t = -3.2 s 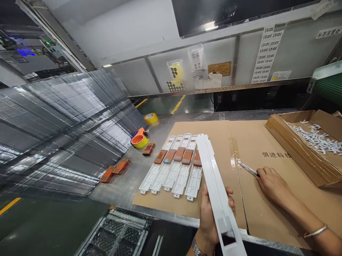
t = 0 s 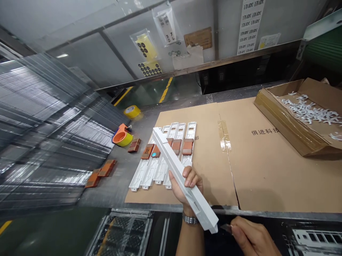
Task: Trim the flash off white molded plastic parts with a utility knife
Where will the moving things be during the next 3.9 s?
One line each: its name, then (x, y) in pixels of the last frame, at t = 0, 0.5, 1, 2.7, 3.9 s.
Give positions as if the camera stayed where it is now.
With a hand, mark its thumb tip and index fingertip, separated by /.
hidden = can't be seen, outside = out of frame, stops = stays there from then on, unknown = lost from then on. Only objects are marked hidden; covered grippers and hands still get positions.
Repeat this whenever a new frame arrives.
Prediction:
long white molded plastic part: (184, 181) (184, 181) (185, 182) (176, 173) (168, 178)
black and white utility knife: (237, 233) (236, 231) (235, 230) hidden (251, 204)
left hand: (172, 170)/(179, 178) (171, 171)/(179, 179) (172, 171)/(180, 179) (184, 173)/(182, 166) (183, 176)/(174, 173)

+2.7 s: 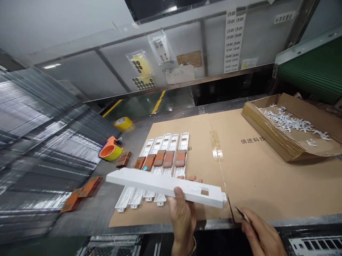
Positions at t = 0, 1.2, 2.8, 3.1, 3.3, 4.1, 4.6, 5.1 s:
long white molded plastic part: (168, 187) (160, 193) (183, 183) (185, 183) (186, 183) (187, 182) (185, 173) (180, 178)
black and white utility knife: hidden (239, 214) (249, 222) (243, 229) (240, 229) (240, 231) (244, 239) (249, 218)
left hand: (176, 187)/(175, 179) (175, 190)/(166, 187) (186, 177)/(184, 178) (187, 178)/(185, 171) (188, 177)/(184, 171) (192, 177)/(186, 174) (186, 172)/(185, 168) (189, 180)/(169, 169)

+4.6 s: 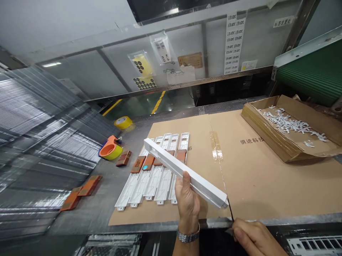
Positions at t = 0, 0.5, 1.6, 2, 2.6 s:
long white molded plastic part: (185, 172) (180, 177) (171, 179) stops
black and white utility knife: (242, 236) (247, 216) (238, 212) stops
left hand: (186, 171)/(184, 167) (188, 178)/(169, 168) (188, 177)/(159, 174) (189, 177)/(159, 174) (187, 178)/(160, 173)
right hand: (232, 228)/(239, 248) (246, 218)/(233, 201) (238, 217)/(232, 200) (239, 218)/(233, 200) (241, 215)/(235, 198)

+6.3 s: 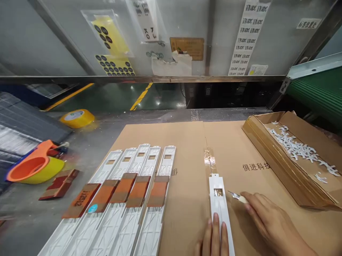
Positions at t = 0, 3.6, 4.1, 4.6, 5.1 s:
long white molded plastic part: hidden hidden (231, 233) (246, 239) (219, 250)
black and white utility knife: (248, 203) (231, 184) (318, 218) outside (245, 231)
right hand: (248, 206)/(240, 198) (223, 181)/(222, 184) (299, 202)/(290, 194) (328, 230)/(307, 210) (245, 236)/(236, 228)

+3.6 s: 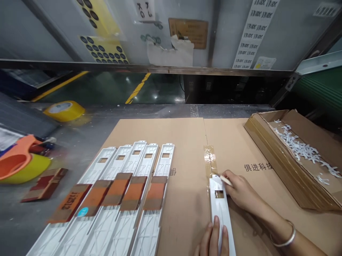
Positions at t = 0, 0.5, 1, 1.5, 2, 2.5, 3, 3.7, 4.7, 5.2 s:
long white molded plastic part: hidden (233, 241) (250, 249) (219, 254) outside stops
black and white utility knife: (233, 186) (325, 225) outside (247, 237) (243, 237) (241, 236) (242, 230) (223, 191) (235, 228) (231, 247)
right hand: (224, 183)/(223, 186) (305, 208)/(294, 198) (335, 239)/(311, 215) (247, 242)/(237, 232) (236, 240)/(232, 230) (237, 237)/(233, 231) (232, 228)/(235, 228) (221, 200)/(227, 203) (233, 222)/(219, 215) (225, 237)/(215, 239)

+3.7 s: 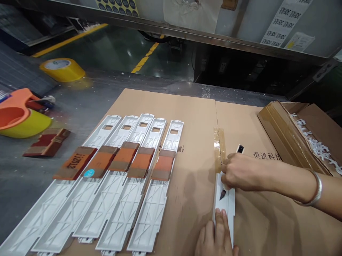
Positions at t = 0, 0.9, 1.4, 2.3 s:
black and white utility knife: (231, 173) (243, 206) (237, 222) (268, 202)
left hand: (233, 237)/(223, 213) (231, 236)/(223, 213) (231, 236)/(223, 213) (222, 241)/(214, 205)
right hand: (229, 181)/(235, 184) (241, 201)/(227, 193) (231, 213)/(220, 213) (267, 205)/(264, 191)

